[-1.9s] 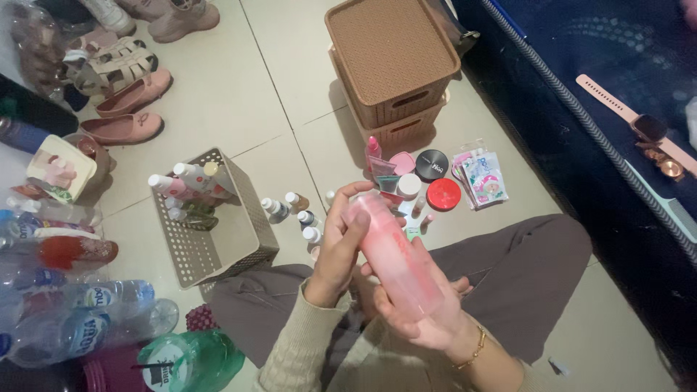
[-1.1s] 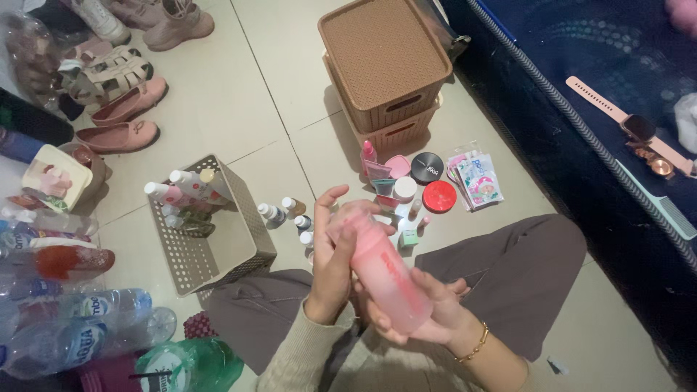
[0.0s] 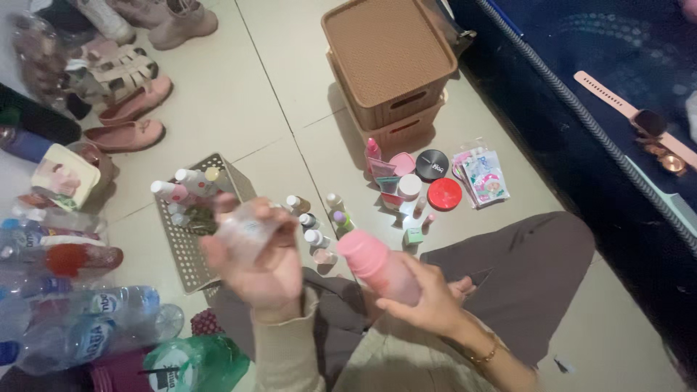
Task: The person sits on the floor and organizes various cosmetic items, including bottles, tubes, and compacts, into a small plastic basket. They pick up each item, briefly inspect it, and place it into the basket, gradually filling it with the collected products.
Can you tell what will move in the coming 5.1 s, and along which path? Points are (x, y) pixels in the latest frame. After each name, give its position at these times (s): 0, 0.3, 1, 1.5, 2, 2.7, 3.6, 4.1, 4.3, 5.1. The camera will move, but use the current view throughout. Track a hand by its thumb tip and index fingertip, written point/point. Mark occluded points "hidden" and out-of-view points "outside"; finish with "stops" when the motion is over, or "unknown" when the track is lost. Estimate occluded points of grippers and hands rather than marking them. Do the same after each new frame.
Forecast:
large pink bottle: (381, 269) (387, 270) (396, 263) (381, 281) (251, 246) (211, 207) (203, 205) stops
clear plastic cap: (247, 232) (262, 221) (358, 211) (350, 237) (207, 240) (202, 203) (188, 201) stops
lime green bottle with purple cap: (342, 222) (342, 222) (342, 222) (342, 222) (342, 222) (342, 222) (341, 219) (362, 247) (362, 249) (203, 218)
left hand: (203, 240)/(232, 203) (241, 230)/(243, 188) (354, 225)/(359, 192) (344, 244)/(348, 225) (229, 247)/(205, 222) (215, 206)/(192, 198) (343, 221)/(342, 209) (336, 209)/(345, 204) (325, 208)/(363, 199) (179, 215)/(183, 213)
right hand: (379, 306)/(384, 257) (411, 294)/(380, 255) (421, 250)/(367, 275) (414, 283)/(364, 276) (366, 293)/(353, 245) (412, 266)/(403, 249) (411, 271)/(402, 253) (377, 276)/(366, 258) (368, 283)/(363, 261) (370, 288)/(361, 274)

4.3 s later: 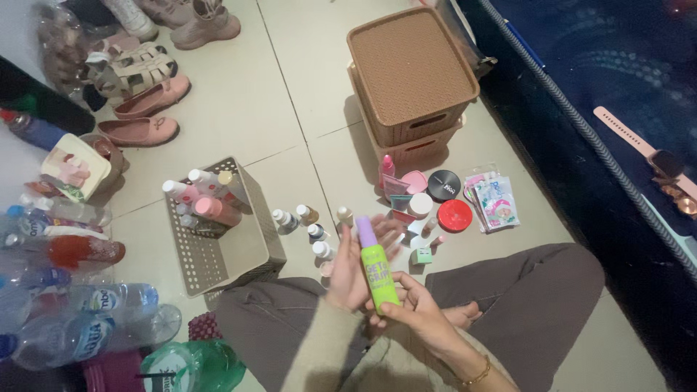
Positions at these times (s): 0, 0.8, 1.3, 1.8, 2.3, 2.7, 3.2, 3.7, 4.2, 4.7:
lime green bottle with purple cap: (377, 269) (219, 221) (237, 203) (233, 197) stops
slim cream bottle: (345, 216) (345, 216) (345, 216) (345, 216) (386, 243) (403, 270) (395, 274) (186, 224) (210, 233) (210, 232)
left hand: (344, 225)/(383, 218) (197, 217)/(200, 215) (229, 196)/(218, 192) (290, 199)/(286, 187) (368, 226)/(366, 221) (398, 234)/(405, 239) (382, 233)/(397, 241) (182, 217)/(171, 214) (201, 229)/(191, 229) (202, 229)/(189, 224)
right hand: (382, 306)/(377, 282) (381, 310)/(372, 293) (400, 307)/(395, 294) (400, 306)/(393, 291) (414, 282)/(410, 258) (404, 288)/(389, 282) (402, 289)/(380, 276) (410, 302)/(402, 283) (407, 304)/(400, 292) (405, 304)/(397, 290)

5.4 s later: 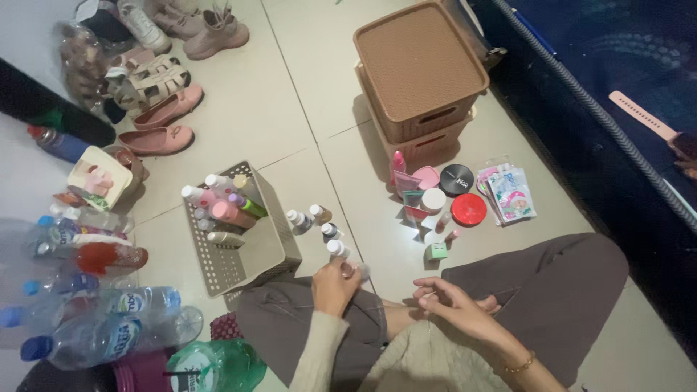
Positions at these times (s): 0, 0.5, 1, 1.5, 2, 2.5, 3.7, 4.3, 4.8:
frosted bottle with rose-gold collar: (355, 270) (403, 272) (371, 271) (277, 253) (216, 232) (257, 210) (256, 203) stops
white and teal bottle: (338, 249) (338, 249) (338, 249) (338, 249) (338, 249) (338, 249) (395, 262) (406, 267) (409, 270)
left hand: (361, 266)/(348, 262) (389, 256)/(387, 233) (355, 258)/(350, 235) (268, 248)/(249, 236) (219, 230)/(197, 221) (265, 216)/(253, 208) (374, 257)/(379, 236) (382, 249)/(386, 222) (397, 256)/(397, 229)
right hand: (423, 302)/(413, 283) (419, 298)/(396, 296) (421, 301)/(384, 285) (420, 291)/(398, 279) (422, 289)/(404, 281) (419, 284)/(404, 278) (412, 284)/(404, 265) (412, 304)/(416, 265) (407, 309)/(418, 266)

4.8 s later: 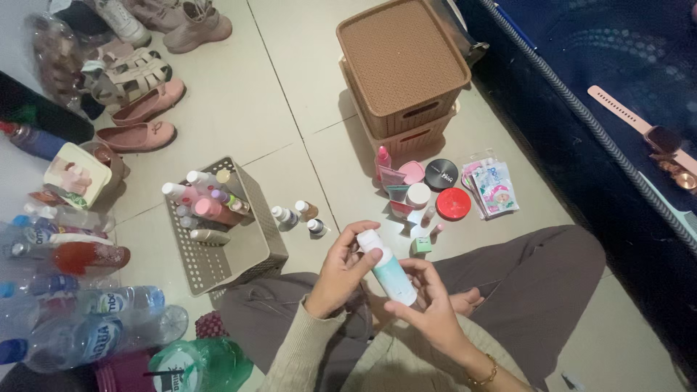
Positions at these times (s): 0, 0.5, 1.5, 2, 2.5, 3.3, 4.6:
white and teal bottle: (388, 269) (379, 256) (233, 222) (230, 217) stops
dark purple dropper bottle: (316, 228) (316, 228) (316, 228) (321, 222) (362, 239) (379, 256) (351, 255)
left hand: (377, 255)/(376, 228) (350, 242)/(352, 226) (232, 220)/(220, 214) (314, 227)/(315, 210) (347, 241)/(349, 227) (366, 253)/(357, 213) (325, 248)/(294, 213)
right hand: (388, 307)/(399, 264) (404, 285)/(404, 252) (404, 284)/(400, 271) (404, 285)/(399, 273) (403, 268)/(390, 253) (390, 287)/(396, 259) (369, 287)/(375, 253)

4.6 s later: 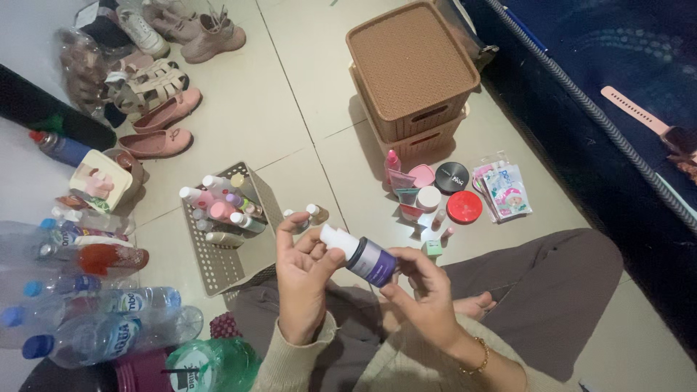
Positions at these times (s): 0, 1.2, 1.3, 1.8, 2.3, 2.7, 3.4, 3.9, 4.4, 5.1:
dark purple dropper bottle: (363, 257) (265, 224) (265, 223) (376, 220) stops
amber bottle with white cap: (317, 212) (317, 212) (317, 212) (322, 211) (239, 218) (239, 234) (230, 228) stops
dropper bottle with white label: (294, 219) (294, 219) (294, 219) (294, 219) (294, 219) (294, 219) (294, 219) (284, 210) (214, 247) (302, 234)
grey perforated plastic basket: (233, 230) (233, 230) (233, 230) (233, 230) (233, 230) (233, 230) (233, 230) (233, 230) (237, 229) (315, 227)
left hand: (338, 250)/(307, 215) (268, 224)/(261, 217) (268, 223)/(258, 214) (318, 210)/(317, 206) (232, 223)/(224, 215) (238, 236)/(235, 227) (262, 214)/(260, 207) (276, 218)/(273, 211) (198, 252)/(193, 247) (290, 235)/(289, 230)
right hand: (381, 289)/(387, 255) (418, 290)/(413, 277) (417, 289)/(411, 277) (416, 293)/(411, 280) (424, 289)/(418, 278) (416, 288)/(411, 276) (413, 287)/(408, 276) (376, 282)/(372, 265) (294, 251)/(294, 251) (381, 257)/(375, 256)

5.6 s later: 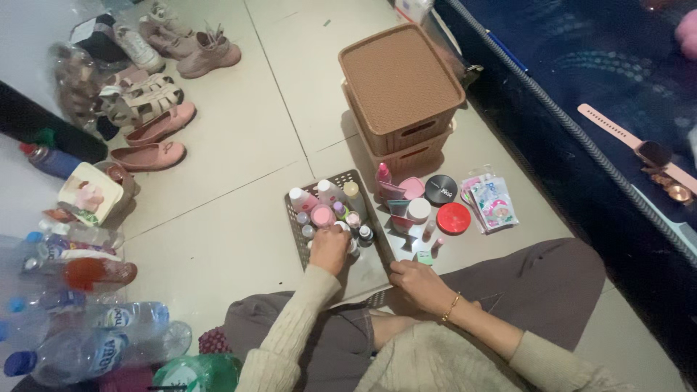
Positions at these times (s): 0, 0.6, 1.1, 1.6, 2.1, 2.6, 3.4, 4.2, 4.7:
small hot-pink bottle: (383, 174) (383, 174) (383, 174) (381, 173) (345, 200) (328, 237) (335, 247) stops
pink tube with dark cap: (391, 192) (391, 192) (391, 192) (391, 192) (391, 192) (391, 192) (391, 190) (358, 197) (404, 269)
left hand: (345, 242)/(345, 242) (350, 245)/(349, 235) (302, 260)/(291, 244) (301, 261)/(292, 242) (305, 260)/(296, 243) (305, 260)/(295, 244) (304, 260)/(294, 243) (305, 258)/(295, 244) (304, 254)/(289, 245)
right hand: (401, 289)/(397, 282) (394, 297)/(387, 279) (402, 189)/(405, 178) (377, 177)/(383, 165) (356, 192)/(351, 181) (332, 250)/(334, 244) (390, 190)/(393, 183) (391, 177)/(389, 179) (389, 216)/(375, 222)

